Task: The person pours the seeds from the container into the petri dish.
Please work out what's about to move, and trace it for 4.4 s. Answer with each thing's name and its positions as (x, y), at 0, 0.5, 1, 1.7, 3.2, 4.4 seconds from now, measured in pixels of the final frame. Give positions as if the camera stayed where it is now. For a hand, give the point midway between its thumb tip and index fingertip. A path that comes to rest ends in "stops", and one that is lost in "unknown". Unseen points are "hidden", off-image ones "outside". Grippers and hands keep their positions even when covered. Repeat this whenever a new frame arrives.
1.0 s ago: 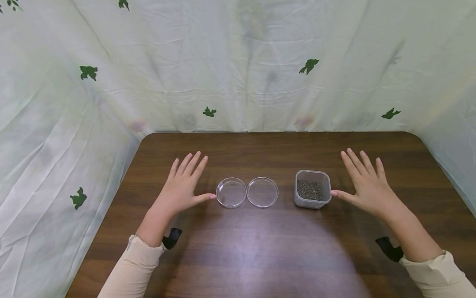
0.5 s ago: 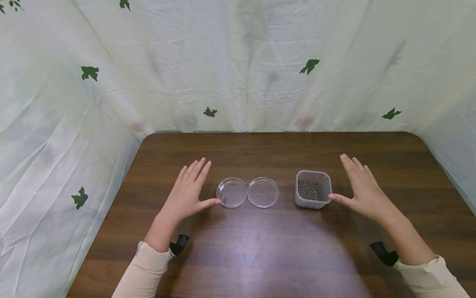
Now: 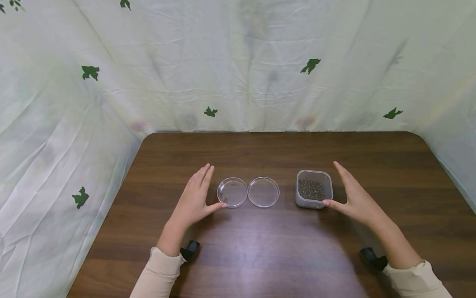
clear square plastic seed container: (314, 189) (314, 189) (314, 189) (314, 189) (313, 184) (282, 173)
left hand: (213, 186) (216, 189) (218, 192) stops
right hand: (321, 181) (318, 185) (316, 186) (316, 187) (313, 182) (281, 171)

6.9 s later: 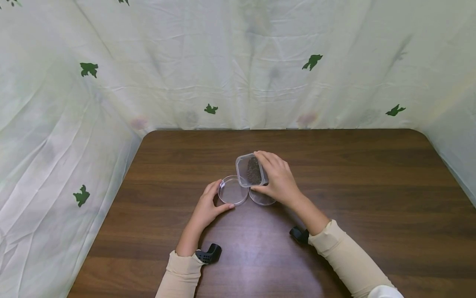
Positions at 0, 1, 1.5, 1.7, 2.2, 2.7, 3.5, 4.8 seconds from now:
right hand: (246, 171) (242, 173) (239, 173) (238, 173) (236, 175) (234, 175) unknown

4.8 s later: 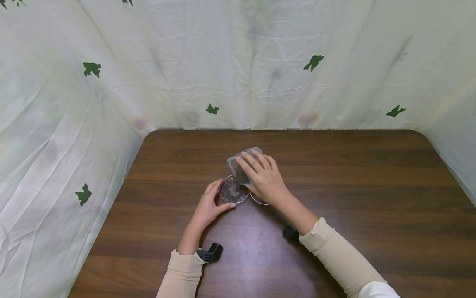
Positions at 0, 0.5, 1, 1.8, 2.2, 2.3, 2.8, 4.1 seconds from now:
clear square plastic seed container: hidden hidden (245, 166) (245, 168) (245, 169) (245, 168) (246, 168) (257, 165)

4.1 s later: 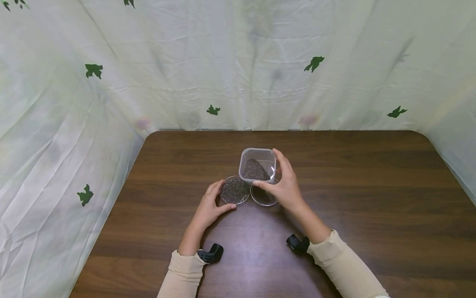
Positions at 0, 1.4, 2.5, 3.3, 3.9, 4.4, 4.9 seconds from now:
clear square plastic seed container: (258, 166) (296, 170) (317, 178) (319, 181) stops
right hand: (257, 166) (296, 170) (317, 178) (320, 181) (321, 181) (326, 180) (325, 180)

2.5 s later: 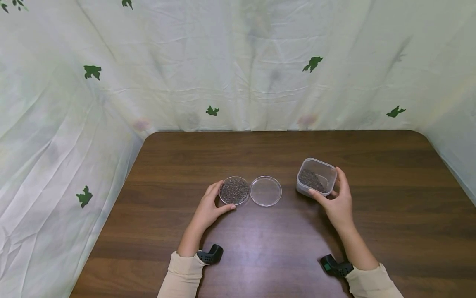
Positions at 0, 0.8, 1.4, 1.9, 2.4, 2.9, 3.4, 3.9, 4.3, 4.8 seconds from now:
right hand: (316, 178) (319, 181) (320, 181) (325, 180) (324, 180) (308, 183) (286, 188) (272, 190) (266, 188) (264, 191)

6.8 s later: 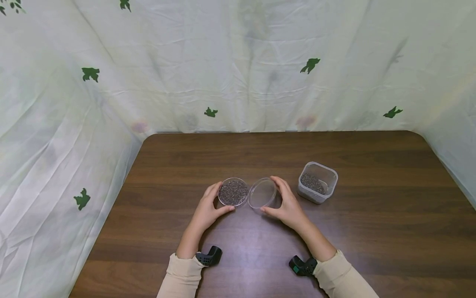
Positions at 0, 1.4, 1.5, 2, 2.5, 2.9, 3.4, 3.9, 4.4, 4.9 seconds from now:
clear round petri dish lid: (263, 194) (255, 192) (254, 192) (252, 189) (250, 188) (247, 187) (243, 187) (238, 188) (235, 189) (234, 190)
right hand: (258, 193) (246, 187) (246, 186) (243, 186) (241, 185) (241, 184) (236, 186) (234, 188) stops

